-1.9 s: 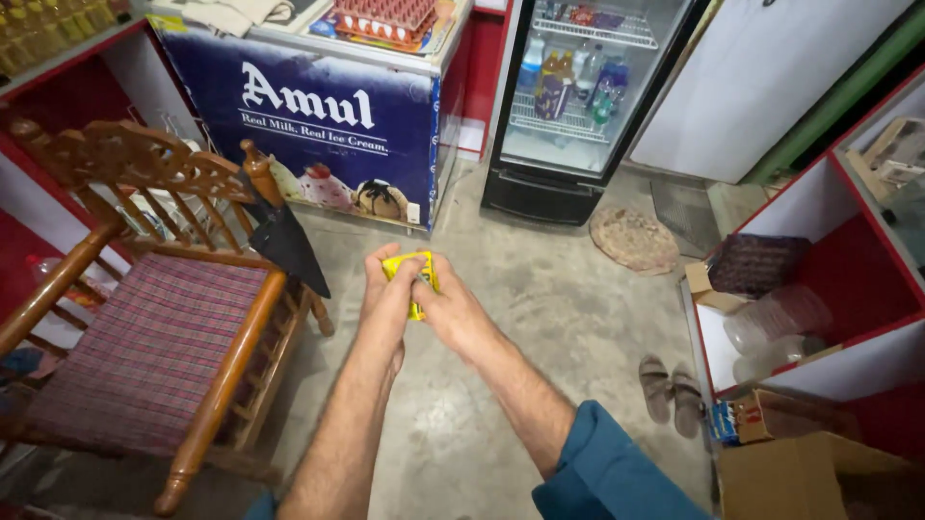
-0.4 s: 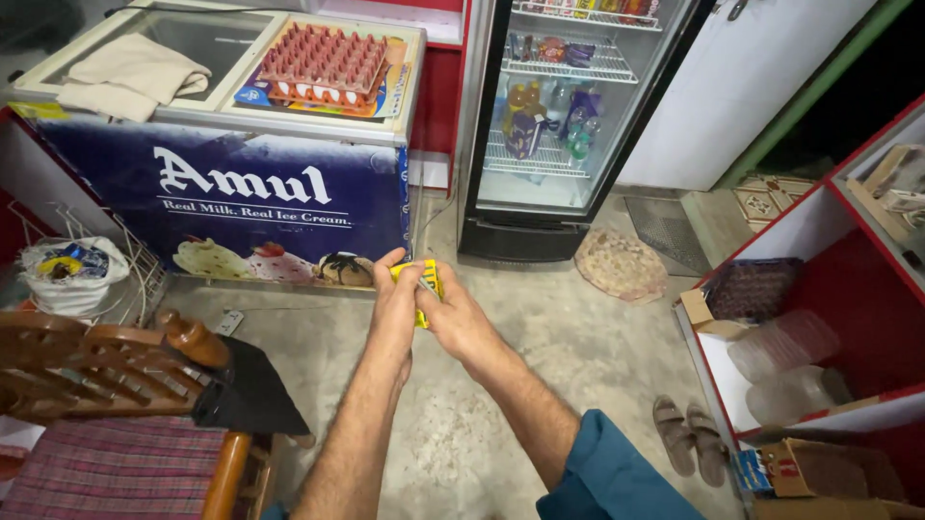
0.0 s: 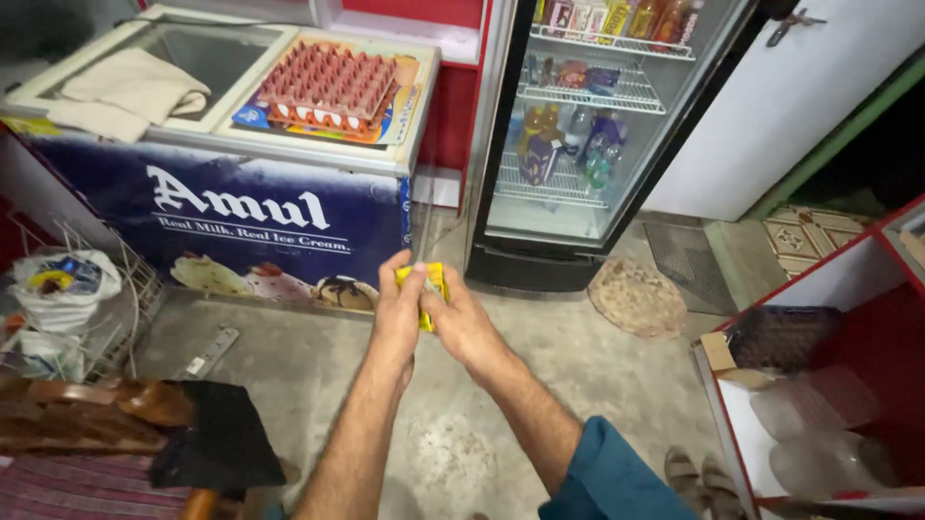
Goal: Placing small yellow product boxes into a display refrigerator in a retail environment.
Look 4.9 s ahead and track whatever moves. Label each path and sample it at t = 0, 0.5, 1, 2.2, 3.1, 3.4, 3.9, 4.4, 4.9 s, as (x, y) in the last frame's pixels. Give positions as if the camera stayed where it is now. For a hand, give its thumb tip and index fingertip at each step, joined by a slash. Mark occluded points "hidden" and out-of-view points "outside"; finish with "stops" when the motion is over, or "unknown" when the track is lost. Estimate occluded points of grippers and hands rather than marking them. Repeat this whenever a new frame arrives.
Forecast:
pair of yellow Frooti juice cartons: (425, 292) (455, 211) (464, 158) (466, 71) (461, 40) (461, 34) (467, 22) stops
left hand: (417, 266)/(409, 251) (453, 184)/(445, 182) (445, 135)/(454, 130) (440, 53)/(452, 65) (464, 27)/(450, 43) (461, 16)/(452, 36) (473, 10)/(461, 18) (455, 4)/(452, 14) (471, 25)/(473, 10)
right hand: (422, 293)/(425, 268) (459, 201)/(455, 189) (472, 141)/(468, 132) (471, 55)/(468, 58) (468, 36)/(470, 33) (465, 27)/(465, 28) (474, 21)/(474, 17) (468, 5)/(477, 2) outside

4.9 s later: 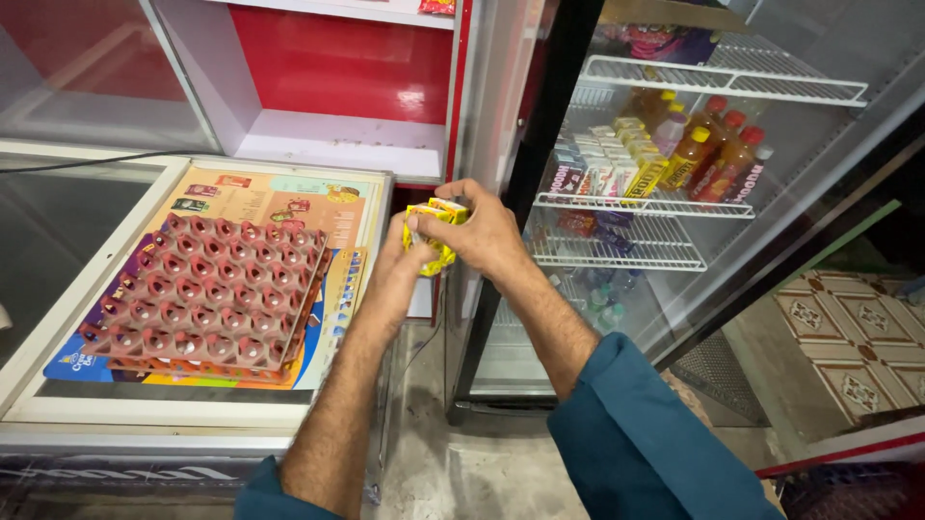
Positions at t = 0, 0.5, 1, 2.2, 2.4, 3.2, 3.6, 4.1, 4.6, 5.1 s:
pair of yellow Frooti juice cartons: (432, 234) (423, 224) (411, 210) (417, 202) (415, 205) (417, 210) (412, 206) (405, 206) (406, 198) (417, 205)
left hand: (431, 248)/(433, 214) (440, 222)/(411, 212) (431, 198)/(404, 197) (446, 207)/(406, 188) (446, 210)/(405, 190) (439, 216)/(403, 195) (437, 212)/(399, 191) (432, 211)/(393, 193) (430, 200)/(396, 186) (409, 190)/(409, 187)
right hand: (416, 223)/(442, 195) (411, 219)/(429, 190) (426, 192)/(414, 181) (452, 202)/(441, 161) (444, 209)/(439, 161) (441, 233)/(457, 192) (434, 219)/(442, 183) (427, 221)/(435, 181) (416, 241)/(415, 171) (418, 222)/(420, 176)

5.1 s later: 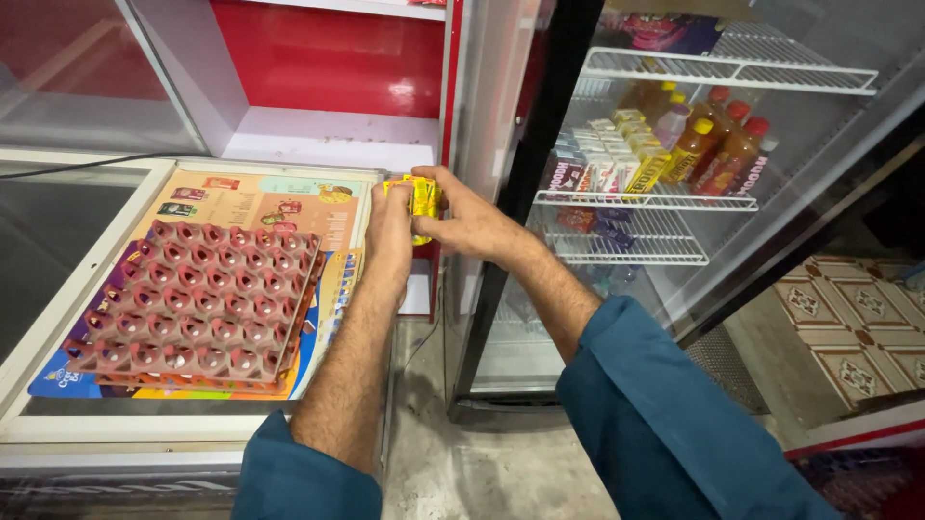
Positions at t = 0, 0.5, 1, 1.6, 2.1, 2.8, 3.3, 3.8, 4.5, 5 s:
pair of yellow Frooti juice cartons: (413, 207) (414, 209) (416, 205) (413, 191) (408, 181) (421, 200) (419, 205) (415, 202) (426, 196) (428, 202)
black-framed glass refrigerator door: (658, 199) (658, 199) (658, 199) (658, 199) (658, 199) (658, 199) (652, 201) (652, 202) (653, 201) (683, 215)
left hand: (405, 191)/(405, 188) (402, 200)/(411, 184) (428, 203)/(414, 189) (435, 195)/(431, 173) (431, 179)/(432, 171) (448, 200)/(441, 182) (448, 199)/(435, 186) (447, 188)/(425, 177) (457, 185)/(424, 166) (456, 187)/(432, 171)
right hand: (415, 225)/(416, 176) (414, 225)/(420, 174) (415, 226)/(416, 177) (424, 217)/(425, 156) (419, 203)/(428, 144) (444, 215)/(456, 182) (441, 228)/(469, 192) (442, 225)/(479, 187) (457, 197)/(476, 183) (463, 202)/(478, 207)

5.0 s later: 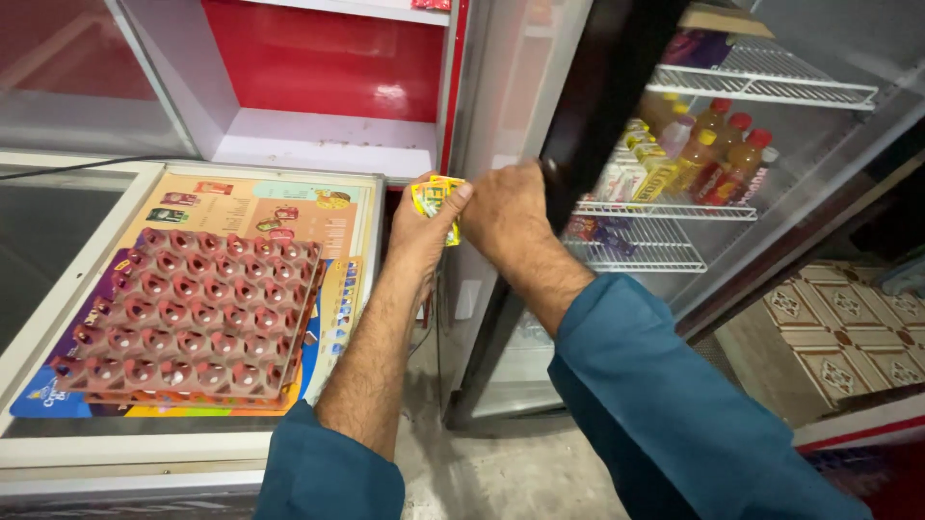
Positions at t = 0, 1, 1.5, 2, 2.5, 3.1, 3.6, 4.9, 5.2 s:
pair of yellow Frooti juice cartons: (438, 205) (436, 209) (489, 248) (489, 247) (501, 252) (482, 225) (510, 204) (564, 194) (560, 187)
black-framed glass refrigerator door: (691, 220) (781, 288) (819, 358) (818, 356) (830, 350) (819, 335) (877, 277) stops
left hand: (469, 190)/(440, 173) (422, 173)/(421, 165) (474, 221)/(477, 194) (477, 216)/(479, 187) (496, 229)/(495, 197) (482, 202)/(467, 166) (511, 179)/(493, 149) (567, 206)/(545, 171) (568, 200)/(536, 156)
right hand: (473, 204)/(487, 210) (440, 212)/(443, 196) (504, 261)/(495, 245) (509, 255)/(501, 236) (522, 263)/(509, 239) (486, 239)/(488, 193) (514, 215)/(518, 167) (569, 232)/(569, 169) (561, 221)/(560, 169)

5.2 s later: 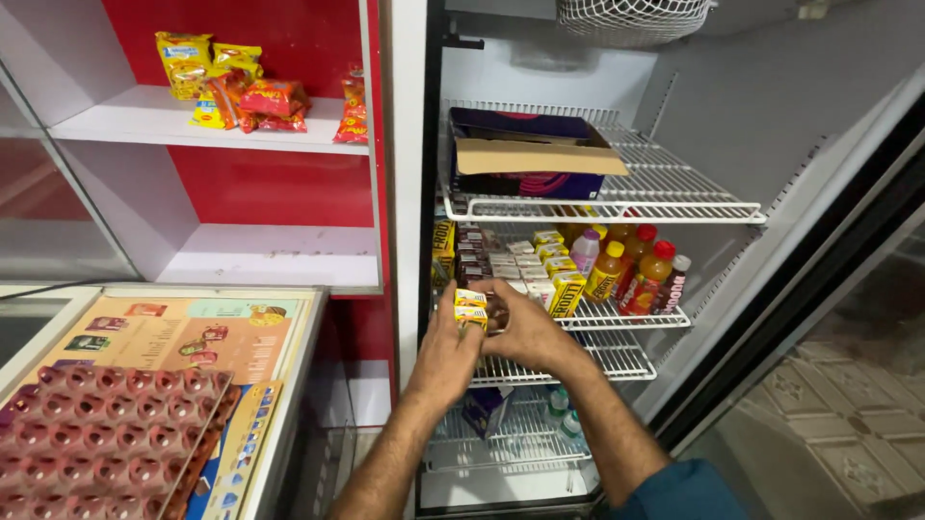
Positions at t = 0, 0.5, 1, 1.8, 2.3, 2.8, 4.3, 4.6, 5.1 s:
pair of yellow Frooti juice cartons: (470, 311) (471, 308) (476, 318) (477, 324) (479, 331) (473, 334) (449, 327) (451, 330) (458, 328)
left hand: (476, 325)/(447, 279) (474, 330)/(449, 282) (481, 345)/(455, 283) (491, 337)/(463, 297) (483, 349)/(466, 310) (477, 355)/(450, 313) (433, 360)/(433, 310) (436, 351)/(431, 319) (439, 355)/(438, 321)
right hand: (471, 347)/(472, 291) (472, 339)/(471, 286) (475, 354)/(477, 293) (475, 365)/(471, 303) (475, 366)/(471, 308) (473, 361)/(475, 312) (453, 355)/(446, 304) (448, 358)/(444, 306) (459, 357)/(449, 309)

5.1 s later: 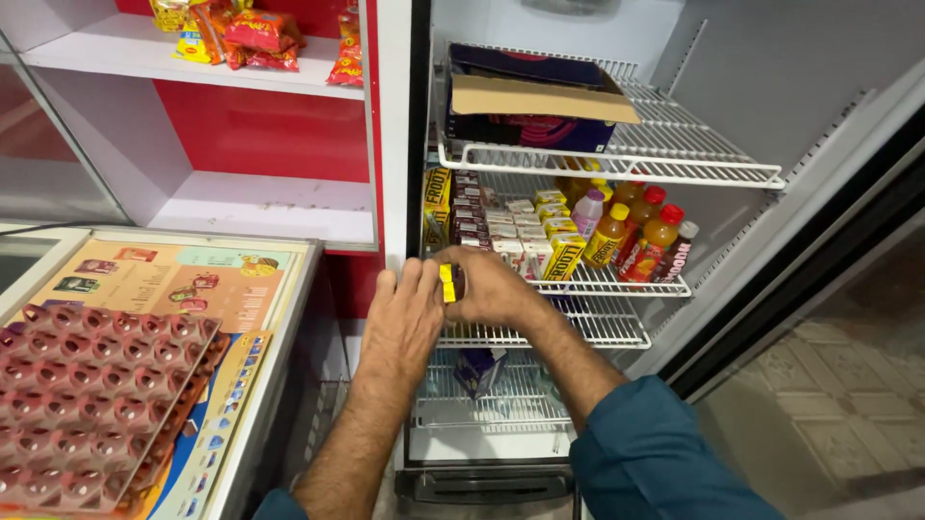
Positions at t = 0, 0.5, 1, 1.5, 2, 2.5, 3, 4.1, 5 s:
pair of yellow Frooti juice cartons: (444, 283) (452, 254) (451, 241) (449, 237) (452, 239) (453, 243) (450, 243) (450, 245) hidden
left hand: (423, 310)/(424, 275) (437, 283)/(441, 233) (441, 266)/(437, 221) (436, 270)/(429, 234) (440, 273)/(437, 224) (439, 272)/(437, 227) (440, 271)/(438, 226) (441, 281)/(439, 231) (433, 283)/(430, 236)
right hand: (443, 313)/(436, 264) (451, 281)/(440, 226) (446, 263)/(449, 218) (452, 260)/(458, 224) (454, 258)/(455, 227) (461, 257)/(455, 230) (461, 258)/(455, 241) (455, 259)/(452, 235) (460, 259)/(462, 250)

